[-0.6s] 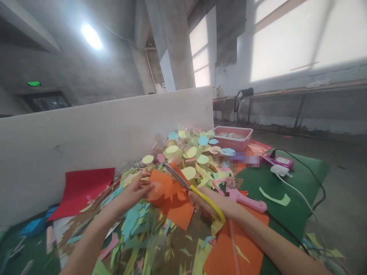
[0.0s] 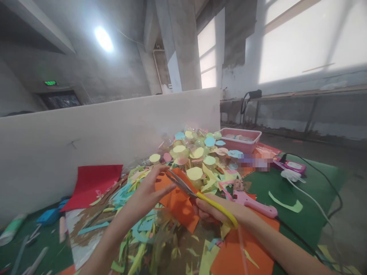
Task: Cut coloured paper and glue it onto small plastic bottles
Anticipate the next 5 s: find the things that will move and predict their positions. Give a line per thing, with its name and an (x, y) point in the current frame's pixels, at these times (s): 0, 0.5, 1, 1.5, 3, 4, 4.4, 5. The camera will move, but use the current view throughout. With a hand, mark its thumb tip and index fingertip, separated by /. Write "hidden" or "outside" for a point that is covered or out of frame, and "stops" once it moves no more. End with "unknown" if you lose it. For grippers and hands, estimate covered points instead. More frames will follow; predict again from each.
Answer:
orange paper sheet with a round hole: (180, 202) (180, 204) (181, 204) (180, 205) (171, 196) (173, 197) stops
left hand: (175, 182)/(172, 169) (175, 182)/(174, 178) (175, 181)/(176, 182) (172, 180)/(174, 187) (141, 169)/(143, 165) unknown
right hand: (195, 200)/(199, 215) (195, 203)/(200, 219) (194, 200)/(203, 221) (194, 202)/(201, 222) (192, 200)/(197, 190) (194, 196)/(199, 187) stops

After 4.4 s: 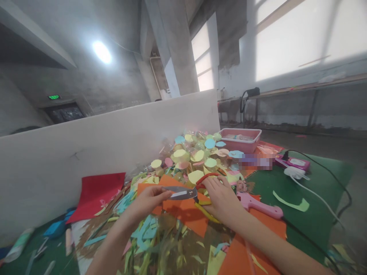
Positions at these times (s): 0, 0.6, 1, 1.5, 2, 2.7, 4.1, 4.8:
orange paper sheet with a round hole: (177, 203) (179, 202) (181, 202) (181, 201) (180, 202) (183, 198) stops
left hand: (175, 191)/(174, 198) (175, 188)/(170, 200) (175, 187)/(167, 199) (167, 183)/(162, 194) (158, 183)/(150, 197) (163, 215)/(161, 211) (160, 221)/(160, 218) (158, 202)/(154, 209)
right hand: (197, 201)/(201, 189) (198, 201)/(202, 190) (197, 202)/(202, 191) (197, 202)/(203, 190) (197, 201)/(202, 190) (199, 194)/(204, 186) (203, 193)/(207, 190) (201, 198)/(206, 193)

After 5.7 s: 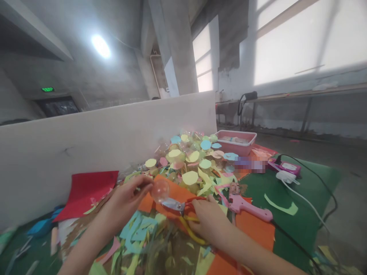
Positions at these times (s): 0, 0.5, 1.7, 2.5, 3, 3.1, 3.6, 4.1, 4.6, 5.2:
scissors with yellow and red handles: (181, 207) (184, 208) (186, 211) (183, 216) (182, 217) (182, 216) (183, 217) (182, 212) (182, 207) (155, 224)
small plastic bottle with orange paper base: (160, 190) (174, 188) (168, 241) (173, 255) stops
small clear plastic bottle: hidden hidden hidden (144, 236) (143, 232) (142, 231) (132, 231) (127, 229) (129, 229) (104, 236)
left hand: (153, 184)/(153, 188) (163, 185)/(167, 186) (155, 242)/(159, 240) (141, 239)/(143, 240) (132, 237)/(135, 242) (130, 237)/(135, 236) (121, 235)/(125, 230) (118, 228)/(119, 230) (123, 226)/(122, 229) (100, 235)/(98, 249)
right hand: (190, 217)/(194, 214) (190, 221)/(193, 214) (191, 220)/(195, 217) (192, 221)/(197, 219) (191, 222)/(196, 220) (192, 222)/(196, 219) (191, 222)/(196, 219) (193, 216)/(196, 213) (192, 217)/(195, 210) (220, 178)/(213, 180)

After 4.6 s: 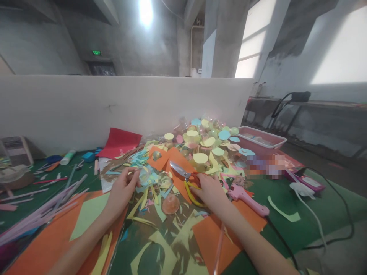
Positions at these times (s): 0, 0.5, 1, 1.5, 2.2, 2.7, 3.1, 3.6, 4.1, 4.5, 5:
scissors with yellow and red handles: (187, 176) (170, 175) stops
small clear plastic bottle: (144, 175) (131, 168) (134, 198) (137, 228) (161, 160) (164, 162) (163, 161) (163, 161) (162, 160) (146, 149) (141, 146)
left hand: (141, 171)/(140, 174) (130, 166)/(126, 175) unknown
right hand: (192, 186)/(196, 183) (230, 160)/(222, 159) (238, 253)/(226, 251) (223, 235)/(218, 234) (175, 184)/(172, 175) (180, 181)/(179, 185) (184, 172)/(183, 179) (185, 172)/(185, 178) (178, 172)/(181, 181) (178, 174)/(180, 182) (196, 191)/(193, 191)

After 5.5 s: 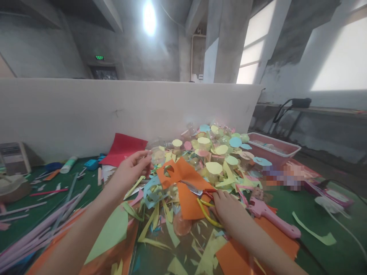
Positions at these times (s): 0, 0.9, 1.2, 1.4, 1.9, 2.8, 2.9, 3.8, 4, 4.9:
scissors with yellow and red handles: (200, 193) (222, 215) stops
orange paper sheet with a round hole: (186, 182) (190, 188) (187, 184) (187, 184) (187, 184) (186, 177) (187, 177) (188, 166) (190, 165) (208, 188)
small clear plastic bottle: (157, 157) (157, 156) (154, 161) (154, 177) (159, 189) (201, 219) stops
small orange paper piece: hidden hidden (203, 175) (200, 155) (184, 151) stops
light green paper sheet: (111, 231) (111, 231) (111, 231) (111, 231) (111, 231) (111, 231) (111, 231) (111, 231) (111, 231) (104, 239)
left hand: (155, 155)/(154, 155) (154, 154)/(153, 154) (153, 162)/(152, 160) (152, 173)/(154, 171) (157, 184)/(164, 183) (173, 171)/(171, 168) (176, 168)/(173, 168) (168, 149)/(169, 155) (160, 143)/(161, 142) (107, 235)/(109, 215)
right hand: (215, 205)/(213, 202) (200, 217)/(200, 207) (213, 188)/(209, 191) (206, 166)/(204, 168) (188, 172)/(187, 160) (195, 186)/(199, 194) (196, 184)/(199, 192) (197, 175)/(199, 162) (201, 169)/(198, 173) (198, 218)/(197, 216)

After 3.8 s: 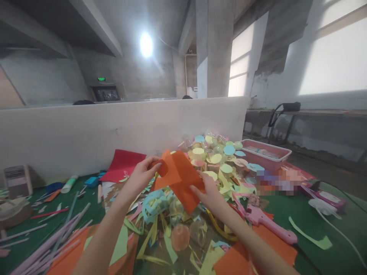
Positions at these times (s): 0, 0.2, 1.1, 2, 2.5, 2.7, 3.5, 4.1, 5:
light green paper sheet: (116, 244) (116, 244) (105, 255) (157, 208) (185, 183) (181, 180) (189, 189) (189, 192) (192, 191)
left hand: (164, 163)/(165, 167) (156, 158)/(158, 156) (107, 252)/(110, 232) (154, 209)/(149, 188) (180, 175)/(171, 165) (173, 173)/(165, 164) (187, 181)/(188, 190) (187, 189)/(183, 196) (190, 189)/(184, 194)
right hand: (193, 185)/(195, 172) (197, 179)/(195, 183) (195, 228)/(195, 226) (195, 203)/(186, 189) (192, 182)/(184, 182) (189, 190)/(185, 190) (196, 182)/(191, 184) (195, 184)/(193, 185) (194, 184)/(191, 190)

